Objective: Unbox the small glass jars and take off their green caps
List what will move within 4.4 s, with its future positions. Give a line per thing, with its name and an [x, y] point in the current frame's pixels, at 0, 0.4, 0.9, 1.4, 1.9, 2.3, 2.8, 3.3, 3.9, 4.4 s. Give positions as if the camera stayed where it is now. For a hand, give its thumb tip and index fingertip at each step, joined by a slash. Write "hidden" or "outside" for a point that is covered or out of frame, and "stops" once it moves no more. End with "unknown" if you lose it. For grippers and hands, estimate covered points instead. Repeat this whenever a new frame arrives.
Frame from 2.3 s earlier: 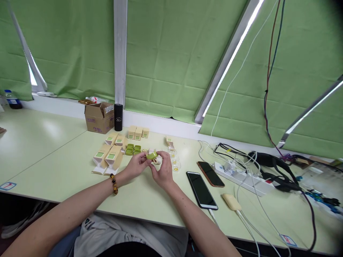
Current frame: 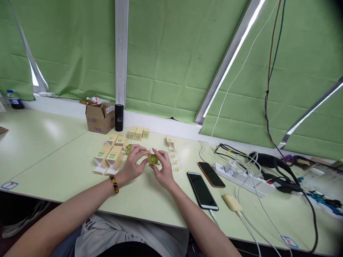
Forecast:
green jar cap: [153, 158] [152, 159] [152, 162] [152, 162] [152, 162] [153, 161] [153, 160] [153, 160] [159, 154] [162, 152]
left hand: [148, 157]/[151, 155] [147, 158]/[153, 159] [147, 160]/[152, 164] [148, 160]/[152, 163] [148, 161]/[152, 164] [148, 160]/[151, 164] [148, 161]/[152, 164] [147, 161]/[150, 164] [146, 156]/[148, 159] [143, 157]/[145, 162]
right hand: [152, 163]/[152, 149] [152, 164]/[155, 152] [150, 166]/[154, 152] [151, 168]/[155, 153] [151, 168]/[156, 152] [152, 168]/[156, 152] [152, 167]/[157, 151] [152, 167]/[157, 151] [159, 159]/[166, 148] [161, 156]/[170, 147]

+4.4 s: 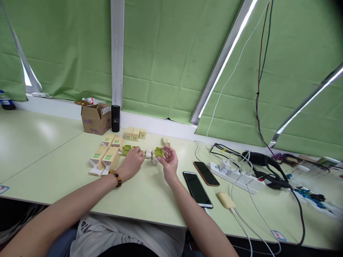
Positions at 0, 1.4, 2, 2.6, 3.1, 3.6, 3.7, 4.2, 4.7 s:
green jar cap: [159, 152] [145, 160] [134, 154] [135, 162] stops
left hand: [139, 158]/[142, 163] [143, 164]/[150, 156] [133, 155]/[132, 156] [131, 162]/[132, 167] [132, 162]/[134, 167] [134, 162]/[136, 164] [134, 162]/[135, 164] [133, 161]/[133, 164] [132, 152]/[135, 151]
right hand: [157, 156]/[166, 148] [149, 163]/[152, 152] [149, 170]/[142, 168] [146, 172]/[141, 169] [145, 171]/[142, 164] [144, 170]/[143, 166] [144, 170]/[143, 166] [145, 171]/[143, 168] [147, 167]/[144, 167]

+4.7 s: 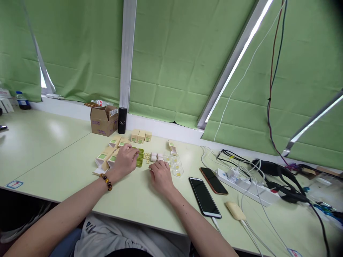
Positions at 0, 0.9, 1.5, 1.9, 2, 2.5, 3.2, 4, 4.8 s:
small yellow carton with green label: [148, 136] [148, 136] [148, 136] [149, 138] [151, 137] [147, 167] [149, 169] [149, 169] [155, 161]
left hand: [138, 154]/[141, 153] [127, 143]/[130, 141] [128, 144]/[131, 142] [129, 145]/[132, 143] [129, 145]/[132, 142] [140, 152]/[148, 147] [138, 163]/[148, 159] [137, 161]/[147, 157] [151, 171]/[155, 159]
right hand: [152, 171]/[149, 170] [156, 142]/[155, 137] [149, 140]/[149, 133] [151, 138]/[152, 134] [153, 137]/[154, 133] [150, 170]/[150, 160] [157, 172]/[154, 158] [157, 174]/[154, 159] [152, 166]/[158, 156]

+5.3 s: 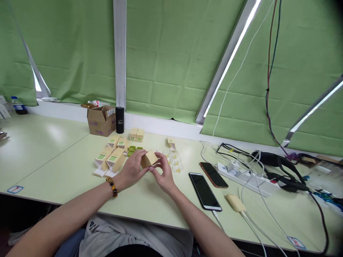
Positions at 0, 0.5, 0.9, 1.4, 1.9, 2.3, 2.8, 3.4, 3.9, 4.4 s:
small yellow carton with green label: [150, 159] [152, 162] [152, 162] [151, 162] [151, 161] [150, 160] [150, 162] [147, 157] [137, 149] [143, 154]
small glass jar with green cap: hidden hidden hidden hidden hidden [151, 160] [154, 158] [158, 156] [148, 174] [149, 175]
left hand: [150, 165]/[148, 152] [146, 166]/[155, 159] [148, 167]/[155, 159] [147, 168]/[154, 157] [148, 167]/[155, 160] [149, 165]/[154, 152] [147, 166]/[157, 158] [143, 160]/[152, 150] [137, 148]/[135, 139] [140, 150]/[147, 147]
right hand: [151, 166]/[155, 154] [153, 167]/[156, 153] [153, 168]/[156, 154] [160, 165]/[161, 153] [161, 167]/[153, 166] [161, 162]/[156, 157] [155, 162]/[155, 163] [164, 154]/[164, 157] [151, 170]/[150, 170] [153, 162]/[151, 158]

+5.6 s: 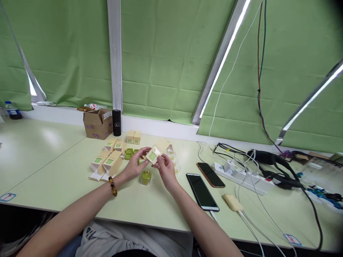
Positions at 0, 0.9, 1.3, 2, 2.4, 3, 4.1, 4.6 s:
small yellow carton with green label: [153, 155] [151, 155] [153, 153] [154, 153] [155, 153] [152, 153] [149, 162] [148, 164]
left hand: [150, 160]/[151, 149] [146, 165]/[148, 152] [147, 161]/[148, 150] [149, 166]/[149, 150] [145, 160]/[150, 151] [146, 161]/[149, 152] [142, 157]/[143, 154] [142, 157]/[143, 157]
right hand: [159, 155]/[158, 154] [153, 161]/[154, 155] [154, 159]/[155, 154] [156, 158]/[156, 154] [156, 158]/[153, 156] [158, 157]/[154, 155] [158, 164]/[154, 158] [158, 164]/[154, 161]

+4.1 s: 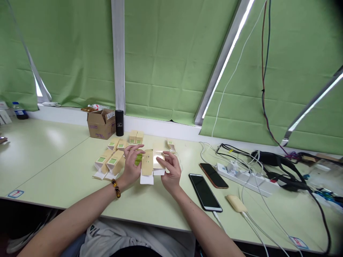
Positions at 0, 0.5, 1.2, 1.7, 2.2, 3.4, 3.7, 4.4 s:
small yellow carton with green label: [152, 162] [151, 163] [155, 154] [149, 150] [158, 141] [161, 141] [161, 141] [163, 143]
left hand: [145, 157]/[145, 154] [145, 157]/[146, 157] [149, 157]/[146, 162] [145, 152]/[140, 160] [144, 151]/[144, 156] [146, 155]/[146, 158] stops
right hand: [161, 164]/[157, 158] [161, 164]/[156, 161] [159, 159]/[157, 161] [154, 162]/[156, 160] [160, 147]/[162, 148] [161, 147]/[161, 145] [156, 146]/[157, 145] [171, 147]/[172, 146]

